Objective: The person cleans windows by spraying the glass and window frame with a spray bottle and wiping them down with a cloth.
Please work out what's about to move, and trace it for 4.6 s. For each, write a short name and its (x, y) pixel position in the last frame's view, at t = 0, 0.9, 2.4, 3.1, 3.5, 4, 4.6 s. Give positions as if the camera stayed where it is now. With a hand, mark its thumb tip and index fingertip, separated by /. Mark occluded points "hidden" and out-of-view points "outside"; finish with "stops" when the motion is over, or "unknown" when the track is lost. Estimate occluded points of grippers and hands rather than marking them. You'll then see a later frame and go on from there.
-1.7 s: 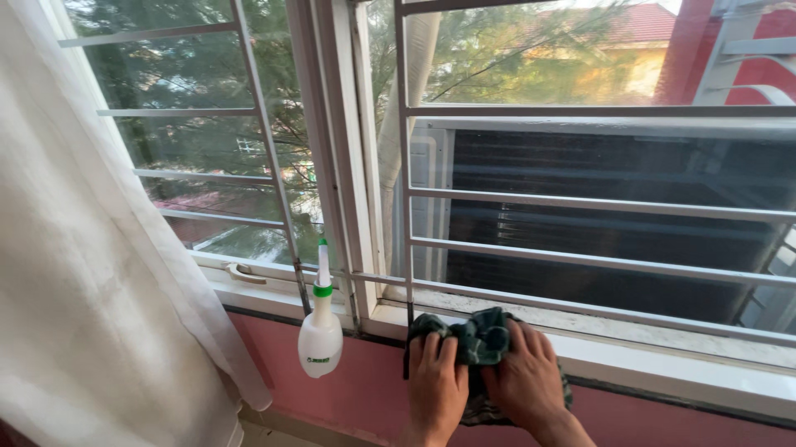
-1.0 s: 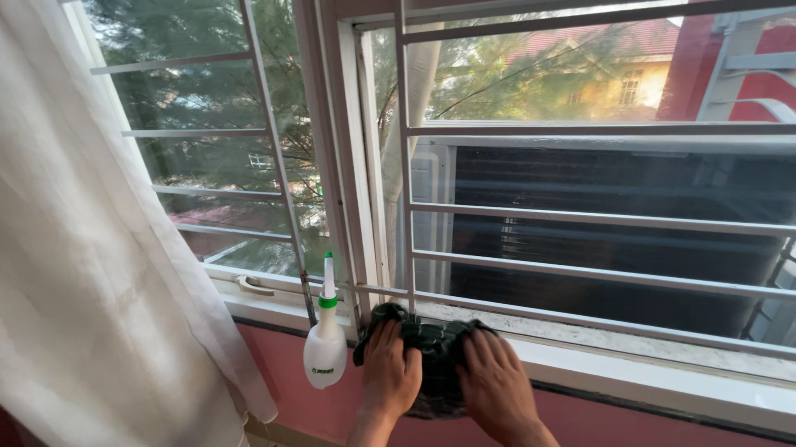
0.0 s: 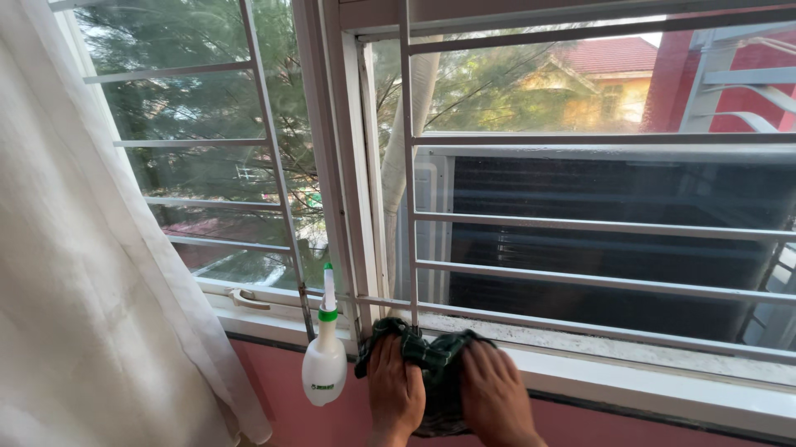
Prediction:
dark green plaid cloth: (439, 371) (429, 362) (454, 370) (431, 363) (447, 371) (422, 365) (456, 380)
left hand: (409, 357)/(405, 336) (418, 351)/(407, 334) (415, 349)/(401, 331) (416, 352)/(403, 334) (406, 351)/(388, 331) (416, 356)/(401, 336) (415, 357)/(401, 335)
right hand: (464, 376)/(465, 345) (440, 372)/(437, 345) (495, 371)/(496, 344) (444, 369)/(444, 346) (487, 371)/(489, 347) (431, 370)/(432, 346) (502, 382)/(501, 355)

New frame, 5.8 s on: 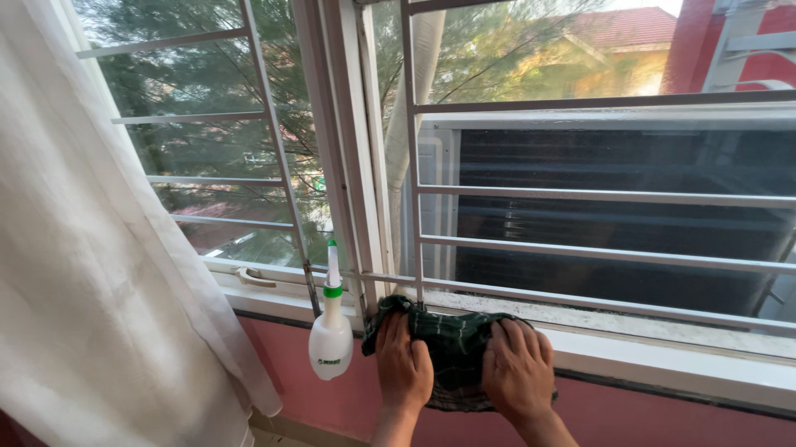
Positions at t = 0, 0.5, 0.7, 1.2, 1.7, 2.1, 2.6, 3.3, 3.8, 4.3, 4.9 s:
dark green plaid cloth: (451, 351) (435, 343) (455, 348) (431, 339) (438, 343) (449, 349) (433, 341) (443, 344) (441, 344) (452, 351) (431, 341)
left hand: (412, 336)/(407, 311) (411, 337)/(414, 314) (410, 325)/(414, 309) (406, 318)/(407, 317) stops
right hand: (491, 345)/(495, 322) (452, 350)/(454, 323) (496, 350)/(502, 323) (441, 333)/(446, 311) (463, 349)/(466, 321) (476, 344)/(493, 318) (445, 349)/(446, 322) (468, 335)/(476, 317) (467, 350)/(469, 325) (491, 337)/(496, 321) (451, 345)/(450, 318)

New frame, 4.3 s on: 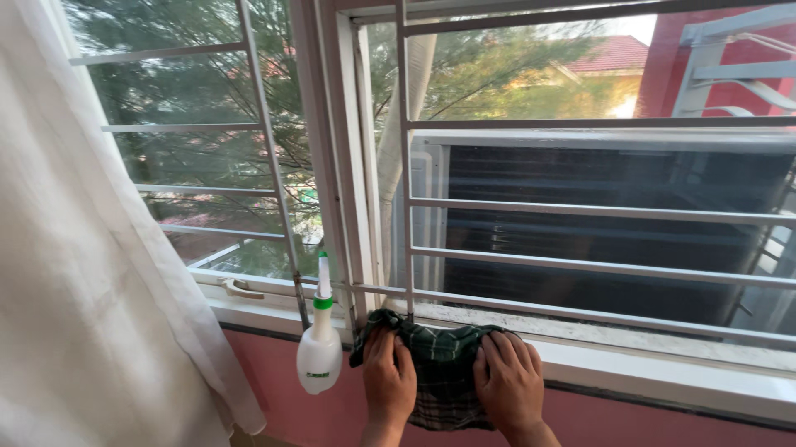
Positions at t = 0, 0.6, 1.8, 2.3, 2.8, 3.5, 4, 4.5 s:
dark green plaid cloth: (442, 369) (420, 358) (426, 364) (433, 368) (424, 365) (429, 364) (428, 363) (444, 369)
right hand: (479, 354)/(484, 337) (440, 363)/(439, 335) (452, 366)/(449, 340) (466, 358)/(470, 339) (448, 371)/(442, 344) (457, 362)/(457, 339) (457, 367)/(454, 340) (484, 361)/(488, 338)

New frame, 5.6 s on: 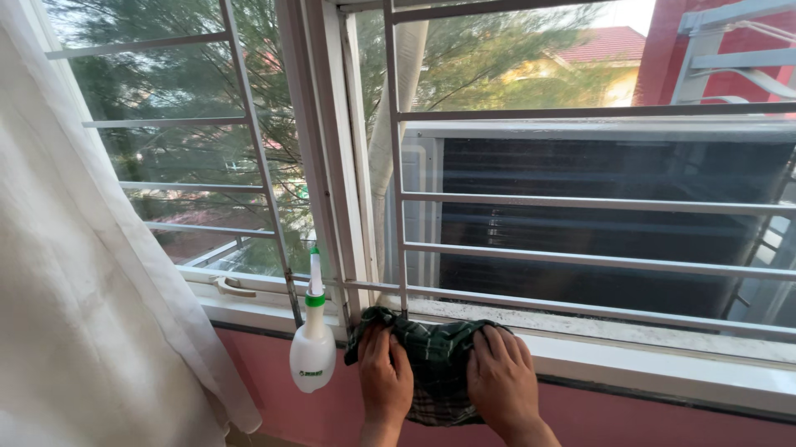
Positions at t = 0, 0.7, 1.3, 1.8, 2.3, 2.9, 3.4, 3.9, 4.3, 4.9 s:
dark green plaid cloth: (435, 363) (429, 361) (419, 357) (427, 363) (434, 362) (419, 360) (440, 364) (405, 351) (438, 361) (408, 350)
right hand: (472, 357)/(477, 333) (460, 362)/(464, 332) (441, 358)/(440, 333) (461, 363)/(458, 335) (471, 356)/(473, 331) (440, 360)/(440, 336) (484, 359)/(487, 332) (423, 359)/(419, 331) (476, 361)/(479, 336) (424, 354)/(421, 332)

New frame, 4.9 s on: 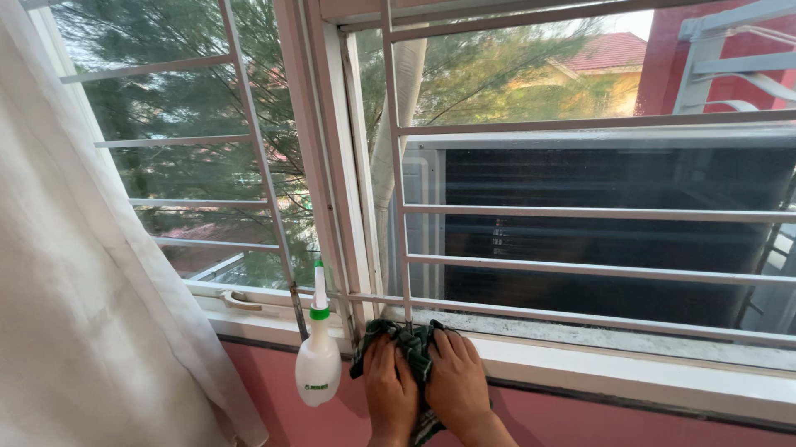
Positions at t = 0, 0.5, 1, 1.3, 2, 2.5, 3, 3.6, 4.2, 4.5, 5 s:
dark green plaid cloth: (418, 363) (447, 375) (430, 370) (416, 366) (516, 383) (613, 372) (544, 381) (607, 382) (563, 379) (551, 375) (606, 386)
left hand: (398, 351)/(395, 341) (399, 350)/(394, 340) (396, 350)/(392, 342) (395, 353)/(393, 343) (461, 357)/(454, 347) (607, 375)/(591, 352) (499, 365)/(481, 333) (580, 381)/(583, 347) (534, 366)/(524, 339) (535, 369)/(525, 340) (563, 372)/(552, 343)
right hand: (434, 366)/(431, 344) (485, 372)/(486, 346) (452, 365)/(454, 345) (435, 372)/(429, 347) (576, 380)/(576, 350) (625, 391)/(638, 354) (603, 386)/(615, 354) (623, 396)/(636, 366) (590, 379)/(603, 351) (580, 384)/(583, 354) (666, 382)/(680, 354)

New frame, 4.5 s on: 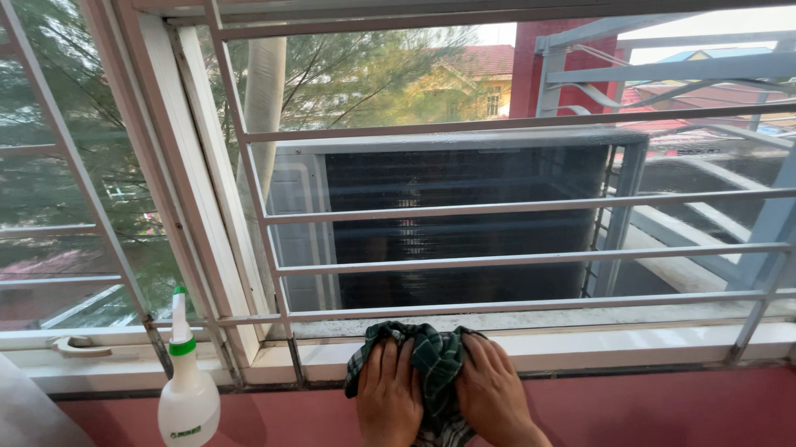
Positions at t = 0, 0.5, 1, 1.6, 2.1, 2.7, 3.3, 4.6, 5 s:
dark green plaid cloth: (432, 370) (479, 371) (490, 373) (538, 365) (549, 371) (534, 355) (576, 362) (569, 350) (609, 362)
left hand: (416, 367)/(407, 339) (442, 365)/(432, 338) (446, 368)/(439, 338) (519, 363)/(511, 334) (530, 362)/(523, 335) (523, 358)/(514, 331) (530, 358)/(521, 329) (577, 363)/(555, 331) (577, 364)/(556, 332)
right hand: (457, 373)/(459, 343) (526, 358)/(536, 331) (547, 362)/(550, 333) (568, 354)/(568, 327) (577, 362)/(574, 330) (559, 357)/(562, 328) (655, 345)/(652, 322) (585, 359)/(597, 330) (691, 356)/(685, 319)

